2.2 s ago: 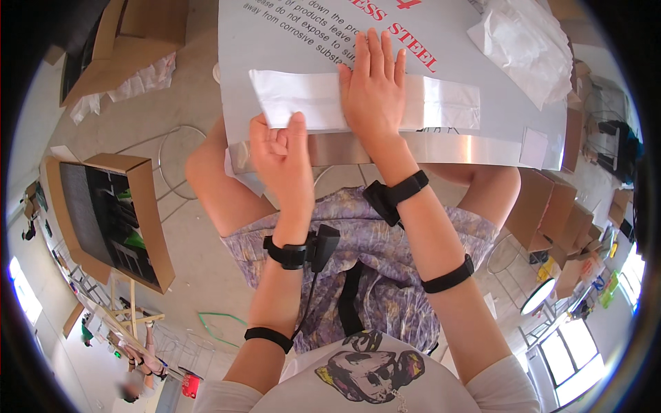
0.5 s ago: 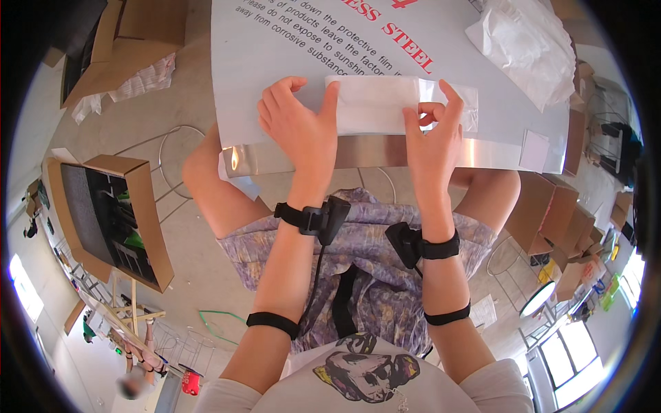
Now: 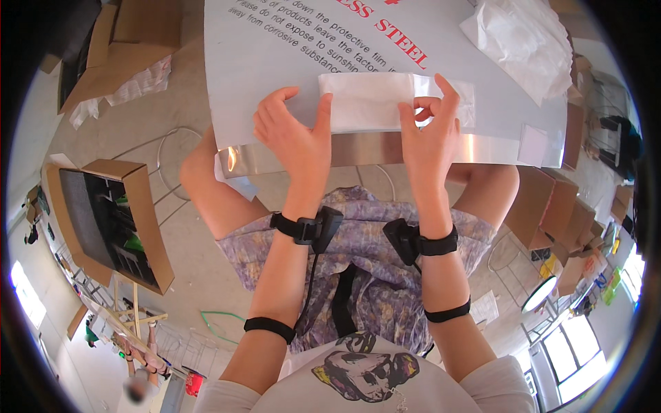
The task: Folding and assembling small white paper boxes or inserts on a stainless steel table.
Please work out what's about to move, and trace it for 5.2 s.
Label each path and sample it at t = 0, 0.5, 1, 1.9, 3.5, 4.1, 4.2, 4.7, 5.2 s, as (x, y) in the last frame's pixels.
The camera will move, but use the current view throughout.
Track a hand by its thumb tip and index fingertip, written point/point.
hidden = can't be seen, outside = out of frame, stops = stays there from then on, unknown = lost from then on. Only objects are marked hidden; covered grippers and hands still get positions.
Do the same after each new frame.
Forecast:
folded white plastic bag: (395, 102) (395, 102) (397, 104) (407, 104) (375, 100) (371, 101) (372, 102) (373, 101) (384, 101)
left hand: (335, 98)/(293, 90) (331, 104)/(292, 96) (333, 111)/(330, 87) (343, 124)/(307, 82) (344, 93)/(333, 82) (341, 106)/(326, 90) (342, 106)/(325, 91) (352, 124)/(337, 60) (375, 112)/(376, 68)
right hand: (406, 109)/(434, 80) (413, 103)/(445, 78) (416, 74)/(375, 59) (417, 73)/(375, 58) (457, 108)/(461, 84) (486, 100)/(460, 60) (473, 96)/(452, 58) (427, 84)/(435, 49) (405, 63)/(422, 35)

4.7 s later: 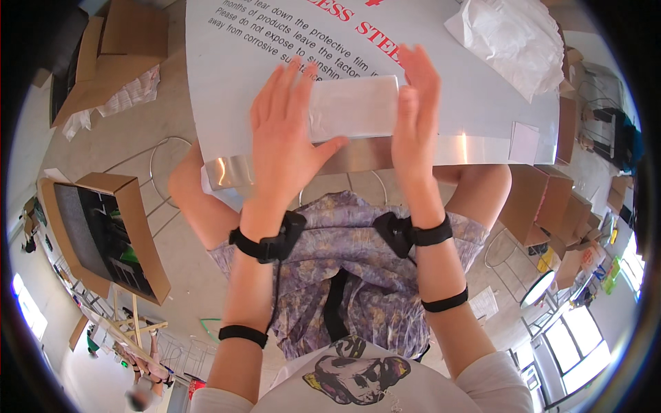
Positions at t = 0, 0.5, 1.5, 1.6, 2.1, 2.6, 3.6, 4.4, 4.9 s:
left hand: (335, 130)/(316, 67) (359, 116)/(357, 72) (347, 111)/(308, 69) (345, 111)/(304, 69) (320, 128)/(305, 89) (255, 119)/(235, 97) (290, 115)/(277, 105) (295, 126)/(281, 116) (188, 303)/(195, 151)
right hand: (409, 86)/(417, 50) (387, 65)/(404, 35) (403, 61)/(422, 40) (423, 64)/(441, 44) (402, 80)/(386, 60) (462, 78)/(438, 59) unknown

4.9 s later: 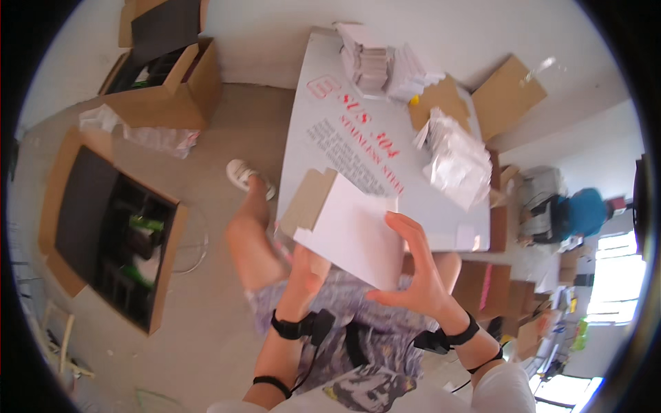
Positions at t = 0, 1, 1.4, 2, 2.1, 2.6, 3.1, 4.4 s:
small white paper box: (346, 227) (390, 389) (386, 369) (414, 351) (413, 355) (393, 370) (395, 363) (389, 361)
left hand: (314, 275)/(317, 204) (383, 394)/(386, 340) (393, 364)/(389, 339) (398, 367)/(396, 319) (403, 374)/(394, 323) (397, 387)/(389, 339) (387, 393)/(390, 333) (364, 395)/(370, 338)
right hand: (368, 295)/(385, 220) (400, 370)/(417, 355) (387, 360)/(402, 341) (406, 357)/(420, 342) (406, 361)/(420, 346) (392, 363)/(408, 353) (396, 370)/(407, 358) (392, 373)/(392, 366)

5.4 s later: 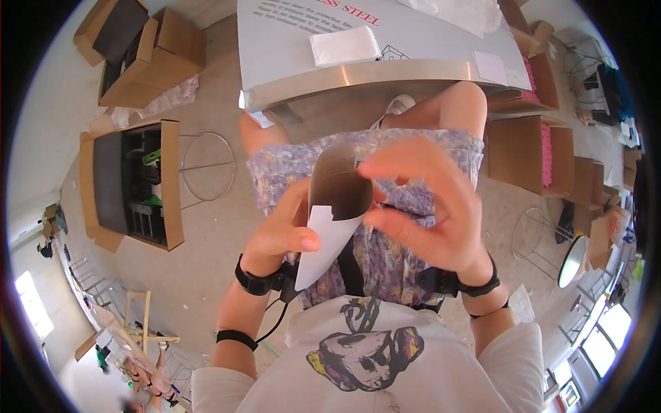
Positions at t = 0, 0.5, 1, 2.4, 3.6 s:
small white paper box: (334, 215) (337, 205) (342, 210) (370, 244) (370, 207)
left hand: (317, 247)/(357, 182) (359, 273)/(360, 153) (350, 290)/(345, 145) (345, 233)/(346, 208) (381, 242)/(331, 157)
right hand: (365, 213)/(372, 169) (348, 256)/(352, 229) (369, 212)/(362, 178) (404, 240)/(410, 229) (384, 221)/(391, 196)

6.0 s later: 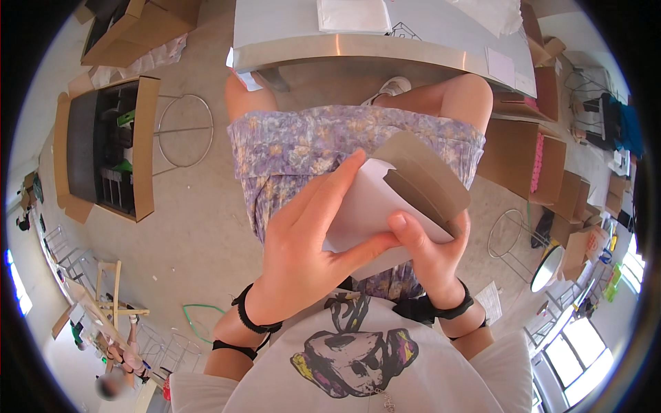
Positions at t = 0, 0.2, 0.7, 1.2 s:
small white paper box: (390, 201) (384, 202) (371, 184) (377, 205)
left hand: (386, 236)/(362, 155) (380, 228)/(353, 155) (358, 206)/(358, 149) (366, 219)/(358, 169)
right hand: (384, 221)/(403, 171) (377, 212)/(402, 160) (379, 199)/(392, 186) (384, 204)/(412, 181)

